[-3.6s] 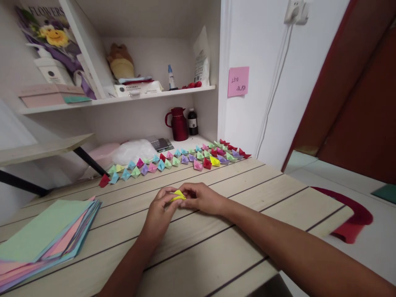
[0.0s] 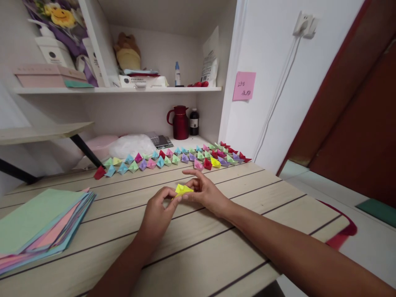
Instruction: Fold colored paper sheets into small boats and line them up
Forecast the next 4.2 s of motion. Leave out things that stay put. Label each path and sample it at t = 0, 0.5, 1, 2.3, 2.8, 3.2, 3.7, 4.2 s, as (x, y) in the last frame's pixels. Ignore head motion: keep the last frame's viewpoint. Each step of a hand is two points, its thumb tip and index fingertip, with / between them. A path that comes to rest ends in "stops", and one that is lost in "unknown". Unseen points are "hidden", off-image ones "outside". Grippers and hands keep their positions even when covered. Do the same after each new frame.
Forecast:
yellow folded paper piece: (183, 190) (181, 191) (182, 196) (163, 184) (165, 185) (171, 197) (170, 197) (173, 195)
left hand: (180, 197)/(179, 201) (180, 197)/(179, 198) (180, 195)/(176, 192) (162, 183)/(165, 193) (163, 185)/(168, 193) (172, 190)/(177, 190) (171, 190)/(175, 190) (173, 190)/(176, 183)
right hand: (182, 199)/(184, 175) (181, 197)/(184, 199) (183, 201)/(185, 197) (158, 197)/(164, 205) (162, 196)/(170, 208) (175, 181)/(166, 171) (171, 195)/(162, 190) (174, 196)/(164, 190)

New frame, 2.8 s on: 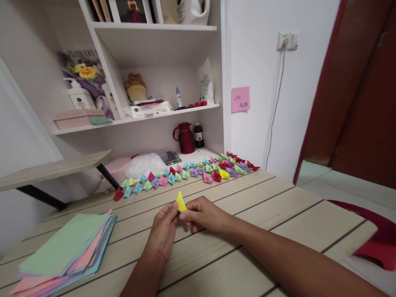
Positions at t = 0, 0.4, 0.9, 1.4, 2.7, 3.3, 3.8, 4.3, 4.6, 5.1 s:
yellow folded paper piece: (181, 202) (188, 213) (187, 213) (189, 212) (188, 212) (183, 216) (176, 214) (177, 208) stops
left hand: (179, 203)/(184, 210) (188, 207)/(192, 206) (187, 207)/(190, 207) (188, 206)/(190, 200) (183, 208)/(185, 206) (183, 209)/(184, 204) (176, 209)/(174, 201) (174, 204)/(172, 196) (178, 203)/(176, 196) (179, 204)/(178, 196)
right hand: (179, 213)/(188, 224) (189, 199)/(180, 189) (188, 212)/(179, 208) (190, 213)/(180, 208) (191, 207)/(181, 207) (184, 212)/(184, 215) (180, 215)/(175, 218) (180, 213)/(180, 219) (180, 218)/(182, 225) (181, 213)/(185, 227)

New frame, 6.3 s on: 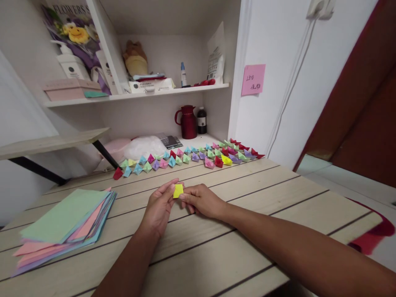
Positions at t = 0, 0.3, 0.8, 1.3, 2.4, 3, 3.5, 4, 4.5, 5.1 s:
left hand: (176, 186)/(177, 178) (177, 186)/(178, 179) (177, 186)/(178, 180) (176, 186)/(178, 180) (176, 186)/(178, 179) (177, 186)/(178, 180) (179, 185)/(183, 185) (181, 187)/(182, 193) stops

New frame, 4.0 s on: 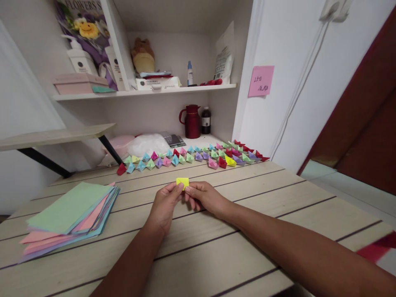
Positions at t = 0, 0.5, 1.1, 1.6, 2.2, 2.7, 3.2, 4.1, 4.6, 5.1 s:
yellow folded paper piece: (183, 182) (183, 181) (182, 184) (183, 186) (183, 182) (185, 187) (191, 191) (185, 198) stops
left hand: (185, 185)/(187, 191) (186, 185)/(187, 192) (182, 182)/(186, 191) (184, 184)/(188, 188) (189, 186)/(188, 191) (189, 192)/(189, 193) (188, 191)/(188, 186) (188, 192)/(192, 194) (180, 188)/(182, 184) (182, 204)/(182, 200)
right hand: (184, 188)/(188, 201) (184, 186)/(187, 200) (184, 191)/(188, 202) (185, 194)/(187, 203) (185, 189)/(190, 201) (191, 189)/(187, 182) (193, 188)/(192, 189) (194, 193)/(192, 193) (187, 193)/(186, 193) (190, 193)/(188, 191)

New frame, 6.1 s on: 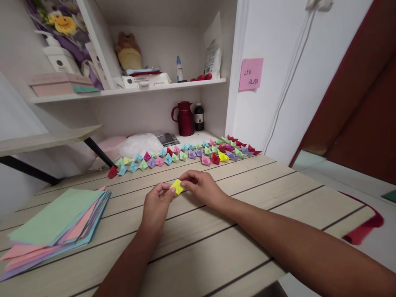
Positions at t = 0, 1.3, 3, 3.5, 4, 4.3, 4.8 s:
yellow folded paper piece: (177, 187) (190, 228) hidden hidden hidden hidden outside
left hand: (178, 189)/(175, 188) (178, 193)/(181, 194) outside unknown
right hand: (182, 184)/(179, 183) (186, 188)/(188, 196) (181, 197)/(176, 198) stops

